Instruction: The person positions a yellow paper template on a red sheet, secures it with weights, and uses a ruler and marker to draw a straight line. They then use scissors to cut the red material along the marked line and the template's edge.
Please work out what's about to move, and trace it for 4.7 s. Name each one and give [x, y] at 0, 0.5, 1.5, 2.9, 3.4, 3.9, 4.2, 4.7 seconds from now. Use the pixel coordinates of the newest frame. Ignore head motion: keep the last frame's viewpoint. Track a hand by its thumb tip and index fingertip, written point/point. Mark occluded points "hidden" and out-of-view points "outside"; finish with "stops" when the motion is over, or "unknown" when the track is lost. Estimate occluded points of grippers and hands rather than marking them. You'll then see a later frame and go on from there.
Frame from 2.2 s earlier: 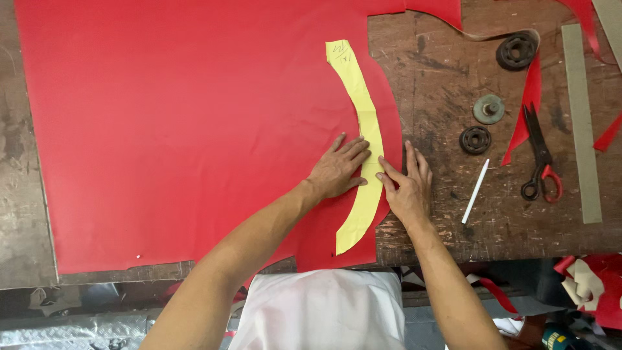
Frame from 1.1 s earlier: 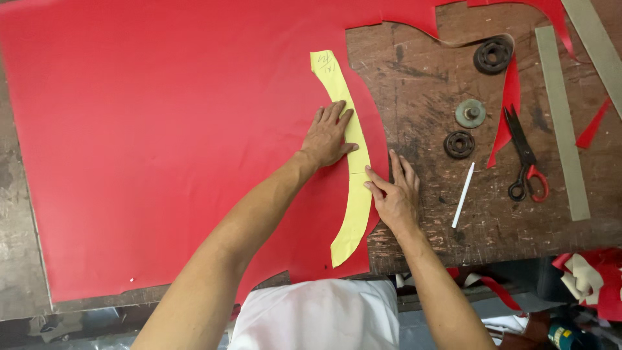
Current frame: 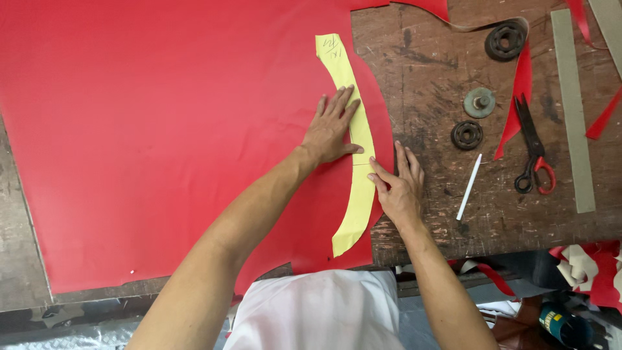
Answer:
left hand: [360, 154]/[355, 100] [358, 180]/[356, 162] [358, 181]/[354, 164] [350, 222]/[356, 164] [341, 226]/[357, 162] [353, 222]/[357, 161] stops

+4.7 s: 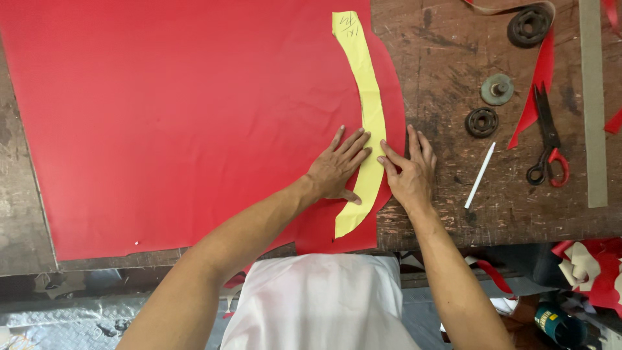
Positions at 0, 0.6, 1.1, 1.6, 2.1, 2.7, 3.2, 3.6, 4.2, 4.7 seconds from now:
small dark ball bearing: [481, 122] [481, 122] [481, 122] [481, 122] [481, 122] [481, 122] [481, 122] [481, 122] [480, 117] [367, 205]
right hand: [379, 162]/[381, 147] [376, 170]/[387, 143] [377, 168]/[380, 149] [378, 168]/[381, 149] [377, 168]/[381, 150] [378, 167]/[382, 149] [378, 167]/[382, 148] [378, 167]/[382, 149] [460, 123]/[492, 101] [359, 215]/[370, 190]

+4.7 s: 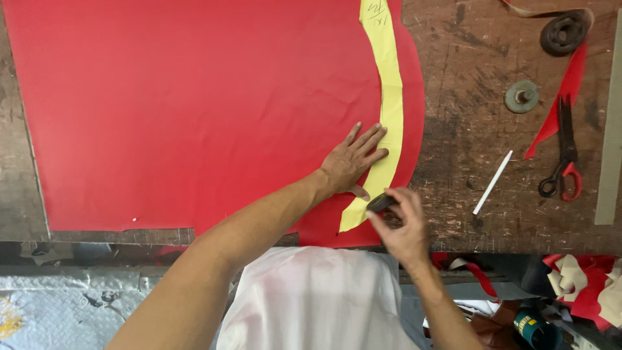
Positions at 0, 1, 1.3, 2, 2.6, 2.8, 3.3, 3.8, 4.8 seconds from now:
small dark ball bearing: [382, 204] [349, 210] stops
grey metal disc weight: [522, 96] [522, 96] [522, 96] [405, 133] [395, 138] [396, 137] [395, 138] [386, 142] [375, 154]
left hand: [365, 203]/[386, 148] [364, 197]/[387, 146] [364, 202]/[385, 147] [363, 202]/[385, 147] [364, 202]/[381, 145] [382, 184]/[386, 140] [380, 163]/[387, 119] [380, 162]/[387, 120] [367, 152]/[386, 120]
right hand: [371, 213]/[385, 190] [355, 215]/[365, 197] [493, 117]/[522, 100] [407, 142]/[406, 129] [401, 148]/[394, 134] [401, 147]/[394, 133] [400, 146]/[395, 133] [390, 149]/[386, 134] [545, 99]/[550, 84]

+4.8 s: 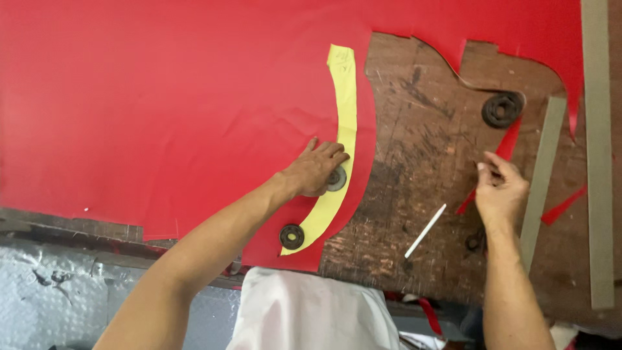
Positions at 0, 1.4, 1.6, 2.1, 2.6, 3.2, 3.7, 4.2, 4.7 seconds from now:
yellow curved paper template: [347, 142] [353, 139] [356, 137] [351, 134] [336, 150] [337, 165] stops
large dark ball bearing: [502, 109] [372, 109] [344, 94] [331, 80] stops
white marker pen: [426, 230] [426, 230] [426, 230] [426, 230] [426, 230] [588, 224] [595, 234] [592, 209] [557, 177]
short grey ruler strip: [540, 185] [540, 185] [540, 185] [540, 185] [540, 185] [540, 185] [540, 185] [540, 185] [538, 170]
left hand: [323, 182]/[345, 155] [343, 157]/[344, 121] [344, 155]/[344, 122] [341, 162]/[342, 124] [341, 153]/[339, 122] [336, 160]/[338, 148] [331, 169]/[335, 156] [331, 169]/[335, 155] [311, 137]/[315, 124]
right hand: [482, 166]/[487, 154] [364, 124]/[370, 82] [339, 109]/[342, 64] [396, 74]/[408, 38] [431, 233]/[438, 233] [568, 231]/[570, 227] [573, 228]/[582, 231] [563, 208]/[577, 205] [526, 178]/[544, 171]

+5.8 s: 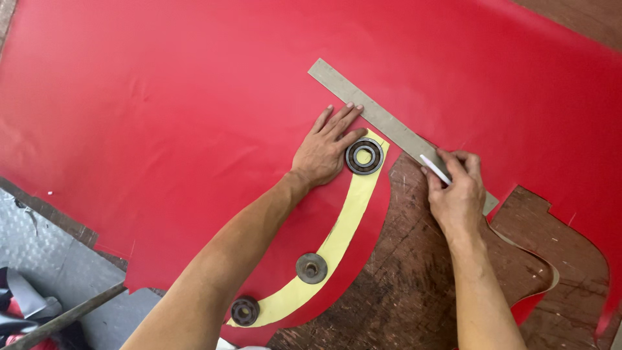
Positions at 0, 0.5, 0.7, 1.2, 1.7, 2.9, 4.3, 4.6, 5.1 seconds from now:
large dark ball bearing: [363, 156] [363, 156] [363, 156] [363, 156] [363, 156] [363, 156] [363, 156] [363, 156] [414, 163]
white marker pen: [436, 170] [433, 169] [434, 167] [436, 135] [418, 138] [489, 152] outside outside outside
short grey ruler strip: [403, 137] [401, 133] [402, 134] [401, 132] [400, 131] [414, 136] [462, 169] [512, 184] [512, 184]
left hand: [345, 141]/[365, 130] [345, 138]/[365, 125] [345, 140]/[364, 124] [347, 139]/[366, 123] [346, 139]/[365, 122] [358, 140]/[377, 122] [447, 143]/[469, 146] [429, 152]/[451, 131] [398, 182]/[431, 153]
right hand: [427, 173]/[439, 154] [426, 172]/[438, 150] [431, 173]/[441, 150] [429, 147]/[440, 132] [410, 155]/[422, 132] [468, 154]/[461, 139] outside outside outside

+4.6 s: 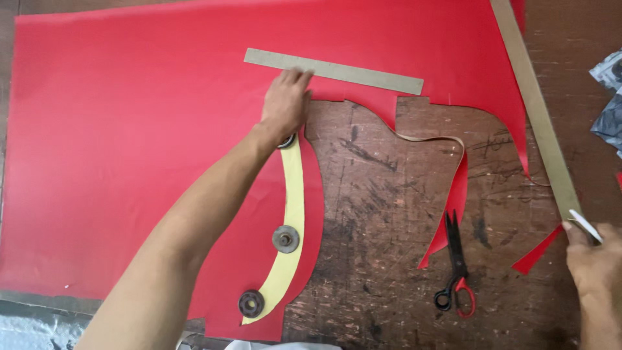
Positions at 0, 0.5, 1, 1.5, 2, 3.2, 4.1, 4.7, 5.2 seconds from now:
small dark ball bearing: [251, 303] [251, 303] [251, 303] [251, 303] [251, 303] [269, 295] [273, 297] [281, 290] [281, 290]
grey metal disc weight: [285, 239] [285, 239] [285, 239] [285, 239] [285, 239] [285, 239] [285, 239] [285, 239] [330, 213]
large dark ball bearing: [286, 139] [317, 116] [315, 114] [293, 133] stops
white marker pen: [587, 227] [550, 346] [401, 338] [270, 331] [246, 334] [276, 303] [285, 306] [317, 246] [328, 223]
long grey ruler strip: [535, 107] [550, 173] [401, 197] [255, 221] [221, 241] [222, 222] stops
left hand: [309, 95]/[313, 73] [310, 133]/[316, 98] [330, 137]/[314, 97] [269, 166]/[263, 133] [274, 187]/[276, 142] [243, 290]/[290, 271] [258, 283]/[293, 266] [303, 241]/[321, 197] [306, 237]/[323, 194]
right hand: [563, 230]/[586, 239] [533, 319]/[540, 331] unknown

